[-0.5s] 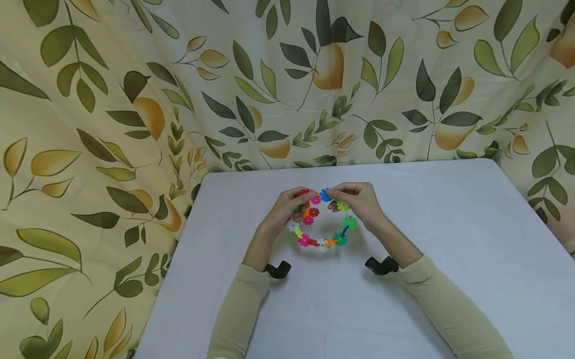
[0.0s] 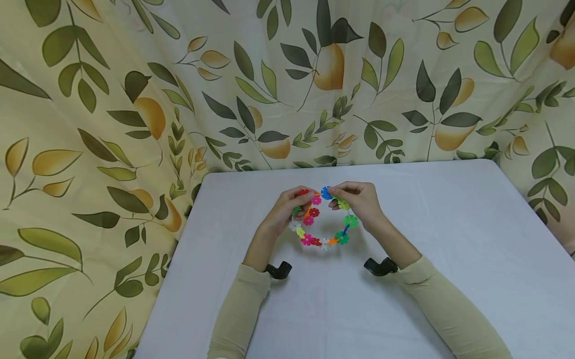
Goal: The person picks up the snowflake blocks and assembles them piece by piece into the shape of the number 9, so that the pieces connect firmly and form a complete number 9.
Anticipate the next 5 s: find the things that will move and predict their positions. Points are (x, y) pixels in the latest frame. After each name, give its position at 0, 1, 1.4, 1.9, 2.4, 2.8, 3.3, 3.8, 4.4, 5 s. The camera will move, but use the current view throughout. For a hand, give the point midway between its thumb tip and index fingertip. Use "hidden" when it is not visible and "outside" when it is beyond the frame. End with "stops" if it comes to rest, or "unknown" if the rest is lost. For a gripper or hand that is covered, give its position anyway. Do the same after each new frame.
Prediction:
multicolored ring of snowflake blocks: (323, 218) (322, 220) (320, 217) (323, 208) (329, 206) (331, 201) (329, 200) (312, 186) (301, 180) (299, 179)
left hand: (325, 195) (324, 199) (321, 193) (321, 196) (331, 196) (334, 200) (336, 204) (320, 193) (310, 188) (310, 188)
right hand: (340, 190) (335, 193) (335, 189) (341, 180) (349, 175) (354, 172) (352, 172) (353, 179) (332, 244) (334, 242)

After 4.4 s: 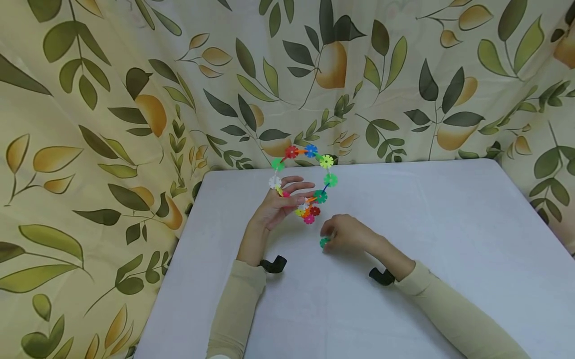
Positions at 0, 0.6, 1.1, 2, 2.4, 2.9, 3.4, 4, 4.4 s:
green snowflake block: (324, 242) (324, 242) (326, 205) (330, 198) (331, 198) (330, 203) (328, 204) (328, 195) (331, 193)
right hand: (333, 243) (335, 241) (337, 209) (343, 200) (344, 200) (342, 206) (339, 208) (341, 197) (342, 195)

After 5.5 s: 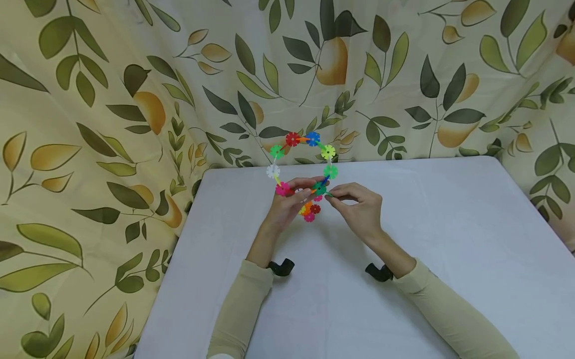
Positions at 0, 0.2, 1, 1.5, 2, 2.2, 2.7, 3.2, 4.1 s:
multicolored ring of snowflake blocks: (302, 168) (297, 166) (293, 165) stops
green snowflake block: (328, 194) (325, 191) (318, 192) stops
red snowflake block: (315, 208) (315, 208) (315, 208) (317, 211) (325, 199) (326, 196) (326, 193) (327, 193) (323, 191)
left hand: (322, 186) (318, 182) (310, 181) (310, 180) (306, 179) (306, 177) (307, 176) (311, 178) (314, 181)
right hand: (339, 195) (338, 196) (327, 211) (327, 209) (339, 193) (340, 191) stops

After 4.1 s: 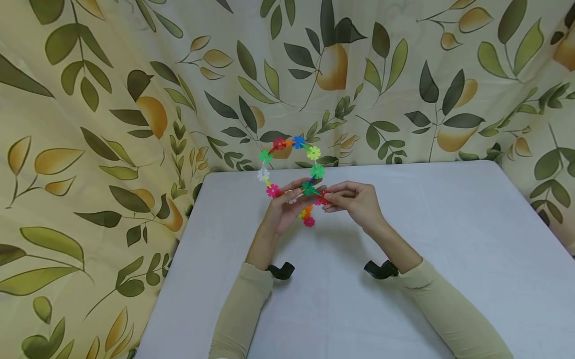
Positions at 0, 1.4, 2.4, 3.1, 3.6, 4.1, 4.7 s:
multicolored ring of snowflake blocks: (290, 171) (277, 165) (271, 170) (273, 172) (277, 175) (266, 171) (269, 166)
green snowflake block: (316, 193) (305, 185) (302, 185) (303, 185) (308, 187) (297, 185) (300, 185)
red snowflake block: (323, 194) (314, 190) (310, 187) (312, 187) (317, 190) (305, 189) (308, 189)
pink snowflake block: (309, 221) (309, 221) (317, 198) (319, 196) (320, 194) (311, 196) (313, 197)
left hand: (315, 184) (302, 178) (300, 179) (303, 178) (308, 179) (296, 176) (302, 178)
right hand: (337, 192) (321, 223) (328, 203) (330, 199) (331, 199) (329, 203) (329, 204)

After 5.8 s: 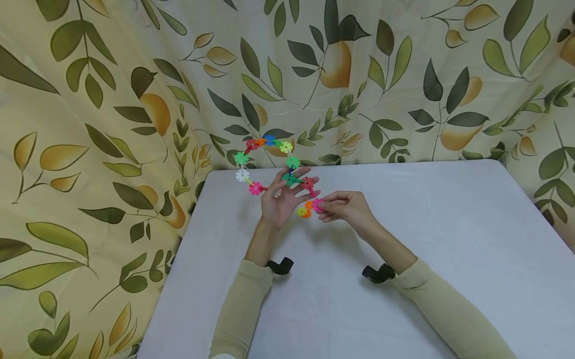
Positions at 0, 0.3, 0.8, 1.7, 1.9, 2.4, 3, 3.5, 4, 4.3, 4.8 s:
multicolored ring of snowflake blocks: (268, 167) (269, 167) (269, 167) (272, 170) (271, 169) (266, 167) (259, 164) (266, 166) (260, 168) stops
red snowflake block: (307, 184) (308, 184) (309, 184) (313, 183) (312, 183) (308, 180) (301, 180) (306, 183) (302, 180) stops
pink snowflake block: (312, 192) (313, 193) (314, 193) (317, 191) (317, 191) (314, 189) (307, 189) (311, 192) (307, 189) (303, 185) (307, 185)
pink snowflake block: (318, 205) (318, 204) (319, 203) (322, 200) (322, 200) (318, 197) (309, 198) (312, 201) (309, 197) stops
yellow snowflake block: (302, 211) (302, 211) (302, 211) (302, 211) (302, 211) (302, 211) (302, 211) (302, 211) (307, 208) (311, 205) (312, 203)
left hand: (302, 173) (302, 175) (303, 176) (306, 177) (306, 177) (301, 175) (294, 171) (299, 172) (293, 169) stops
right hand: (331, 203) (331, 202) (331, 201) (334, 197) (334, 196) (330, 194) (317, 207) (313, 211) (319, 207) stops

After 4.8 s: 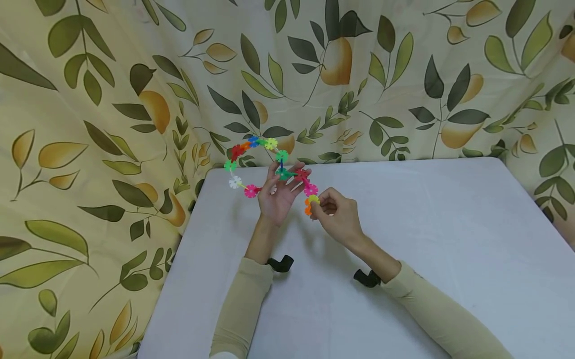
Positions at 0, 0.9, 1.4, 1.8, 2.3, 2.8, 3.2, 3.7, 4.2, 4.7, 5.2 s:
multicolored ring of snowflake blocks: (257, 168) (261, 168) (256, 170) (258, 171) (263, 176) (261, 179) (261, 188) (257, 181) (249, 170) stops
green snowflake block: (292, 175) (296, 174) (294, 172) (295, 172) (299, 175) (297, 175) (295, 179) (292, 175) (287, 171) (286, 170) (281, 167)
red snowflake block: (302, 176) (305, 174) (303, 171) (304, 171) (308, 174) (306, 175) (304, 177) (301, 174) (295, 171) (294, 169) (290, 167)
pink snowflake block: (307, 182) (311, 182) (311, 178) (312, 179) (317, 179) (313, 181) (313, 182) (309, 179) (301, 178) (301, 176) (297, 173)
pink snowflake block: (311, 190) (317, 190) (316, 185) (317, 186) (323, 186) (318, 188) (319, 188) (314, 186) (306, 185) (306, 182) (302, 178)
yellow snowflake block: (313, 200) (318, 201) (318, 196) (318, 197) (325, 194) (320, 196) (322, 196) (314, 197) (305, 196) (306, 191) (304, 189)
left hand: (291, 168) (301, 174) (299, 173) (300, 173) (304, 177) (302, 177) (303, 179) (298, 175) (292, 169) stops

